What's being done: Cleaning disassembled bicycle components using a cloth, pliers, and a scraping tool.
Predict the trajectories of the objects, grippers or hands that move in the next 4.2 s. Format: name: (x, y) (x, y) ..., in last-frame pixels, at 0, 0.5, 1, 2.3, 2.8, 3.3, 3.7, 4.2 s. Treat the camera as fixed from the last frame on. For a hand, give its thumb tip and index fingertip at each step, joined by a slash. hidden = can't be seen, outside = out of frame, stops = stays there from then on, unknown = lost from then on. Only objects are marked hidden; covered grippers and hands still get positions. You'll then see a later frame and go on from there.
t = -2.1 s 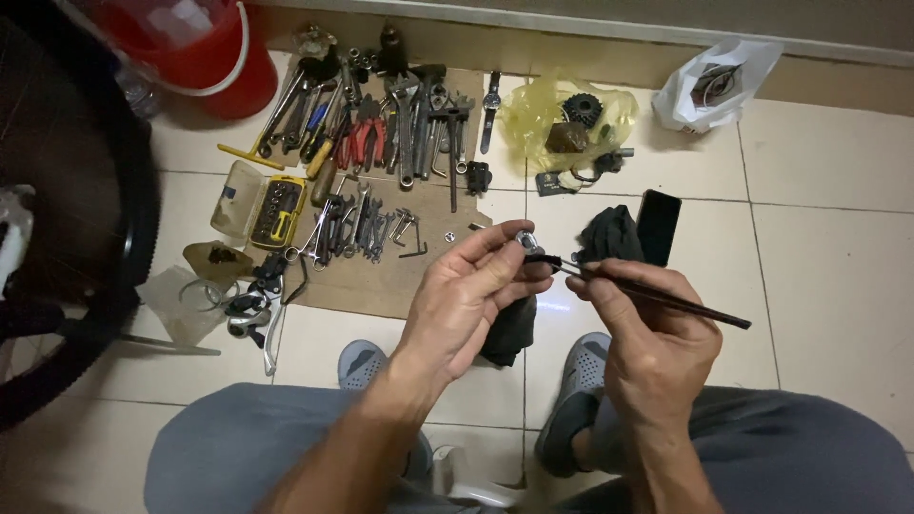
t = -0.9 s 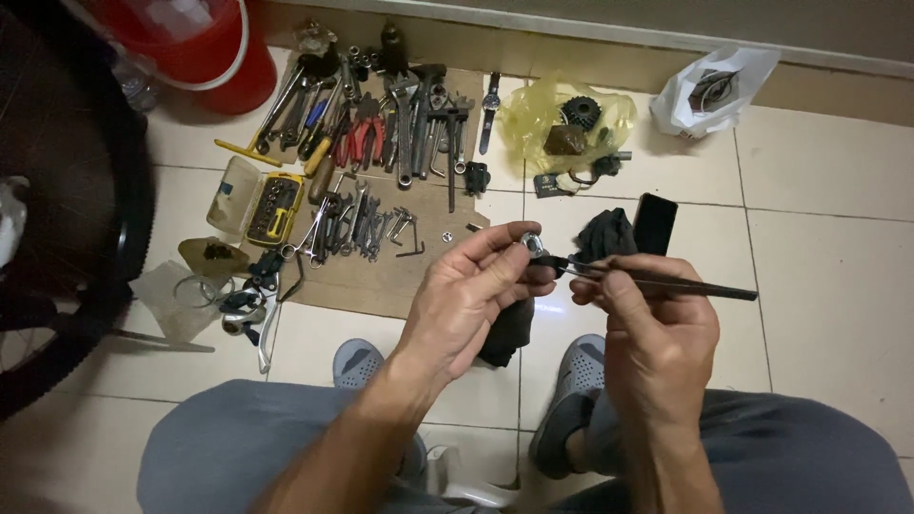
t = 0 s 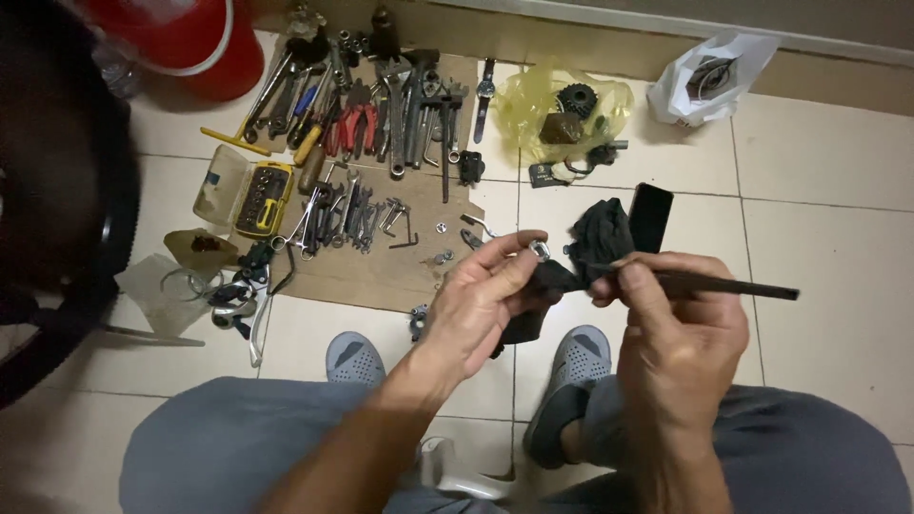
long dark scraping tool: (690, 281) (687, 300) (676, 302) (677, 304) (678, 301) (668, 295) (662, 293) (664, 301)
left hand: (531, 260)/(541, 238) (545, 263)/(558, 234) (547, 267)/(557, 237) (545, 273)/(555, 241) stops
right hand: (631, 266)/(638, 268) (621, 276)/(631, 270) (608, 281)/(619, 274) (607, 285)/(622, 277) (610, 282)/(620, 280) (604, 277)/(618, 273) (603, 276)/(614, 269) (602, 284)/(616, 277)

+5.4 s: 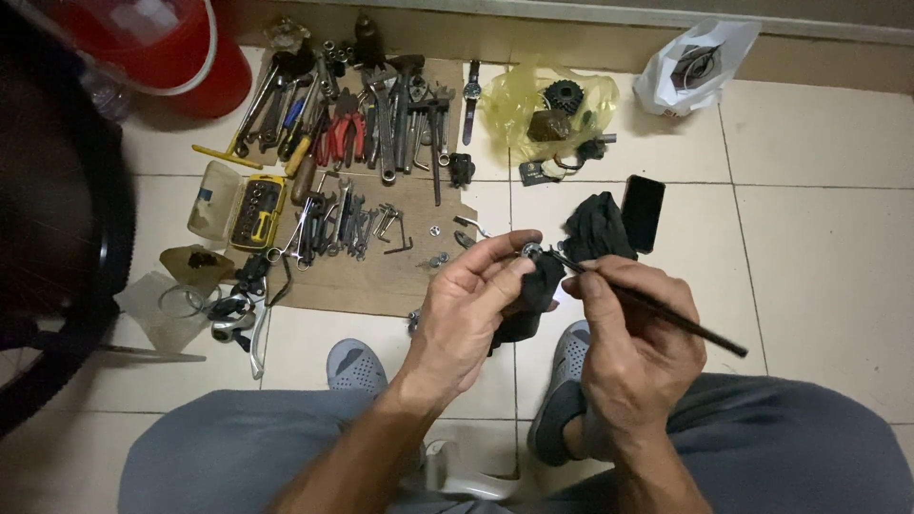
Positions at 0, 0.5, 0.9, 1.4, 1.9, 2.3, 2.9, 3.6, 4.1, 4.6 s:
small silver metal bicycle part: (531, 253) (524, 251) (521, 255) (529, 259) (530, 256) (530, 257) (527, 257) (525, 266) (562, 274) (561, 295)
long dark scraping tool: (650, 304) (598, 358) (657, 293) (636, 280) (652, 296) (606, 349) (645, 289) (691, 308) (664, 289) (671, 287)
dark cleaning cloth: (527, 301) (520, 298) (517, 296) (532, 295) (537, 293) (534, 294) (538, 290) (549, 288) (556, 317) (551, 336)
left hand: (527, 265)/(538, 236) (518, 260)/(530, 240) (517, 268)/(533, 240) (526, 269)/(538, 240) (527, 269)/(539, 239) (529, 269)/(539, 243) (529, 271)/(537, 242) (525, 270)/(530, 250) (558, 290)/(566, 258) (562, 310)/(562, 278)
right hand: (585, 279)/(601, 272) (550, 302)/(547, 300) (598, 277)/(607, 267) (598, 272)/(597, 273) (594, 277)/(603, 272) (552, 301)/(557, 301) (598, 276)/(603, 272) (631, 277)/(646, 277) (623, 278)/(636, 275) (641, 271)/(645, 267)

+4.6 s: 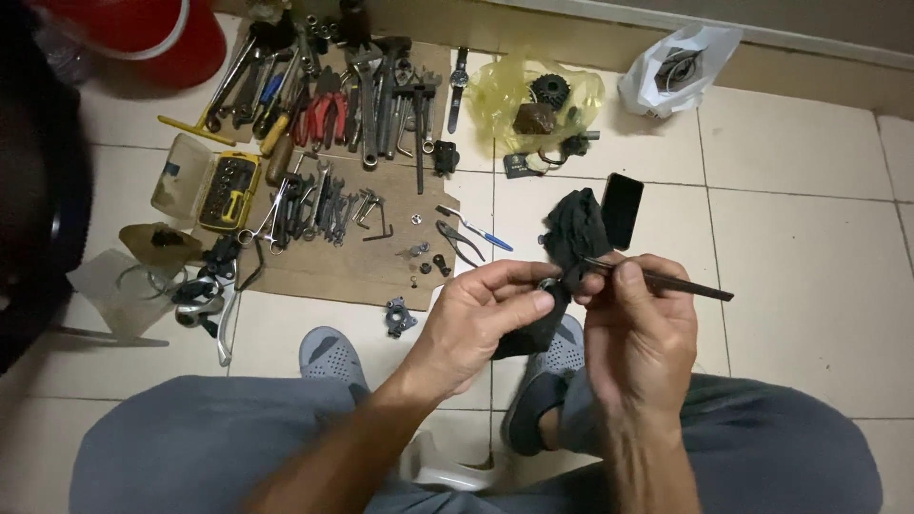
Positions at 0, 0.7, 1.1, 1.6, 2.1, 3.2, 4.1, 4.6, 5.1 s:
small silver metal bicycle part: (547, 286) hidden hidden hidden hidden hidden (518, 260) (517, 250) (529, 261)
long dark scraping tool: (657, 280) (640, 293) (658, 303) (657, 314) (610, 344) (621, 326) (612, 327) (614, 340) (628, 312)
dark cleaning cloth: (536, 326) (533, 315) (529, 316) (527, 318) (514, 318) (505, 317) (512, 311) (517, 307) (530, 307)
left hand: (548, 300)/(549, 269) (545, 288)/(551, 260) (545, 284)/(551, 261) (546, 286)/(554, 261) (539, 268)/(549, 260) (534, 265)/(539, 254) (531, 272)/(532, 246) (530, 264)/(527, 232) (538, 277)/(542, 240)
right hand: (628, 263)/(633, 260) (607, 288)/(608, 280) (610, 294)/(621, 284) (598, 298)/(612, 296) (564, 314)/(570, 311) (576, 313)/(579, 302) (568, 317)/(569, 302) (568, 318)/(580, 303) (592, 304)/(611, 291)

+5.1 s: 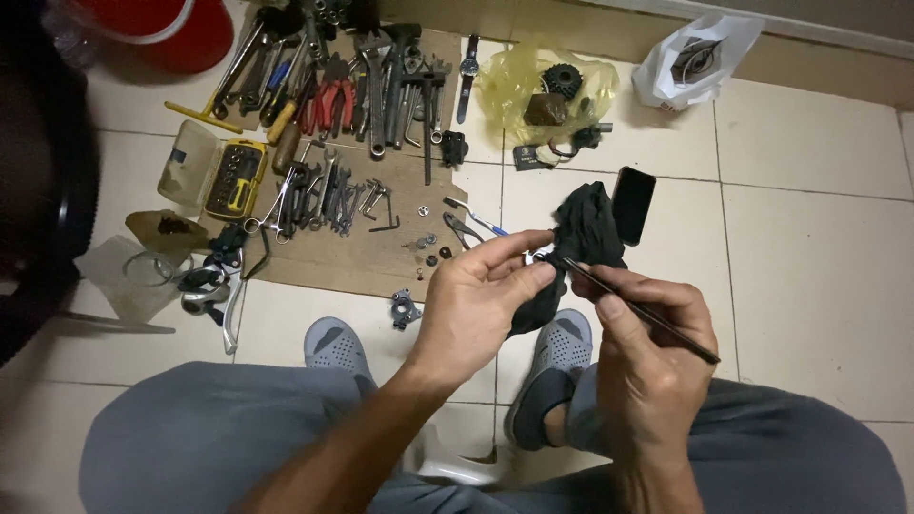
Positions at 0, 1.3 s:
long dark scraping tool: (643, 311) (675, 316)
right hand: (605, 302)/(625, 289) (646, 285)/(633, 266)

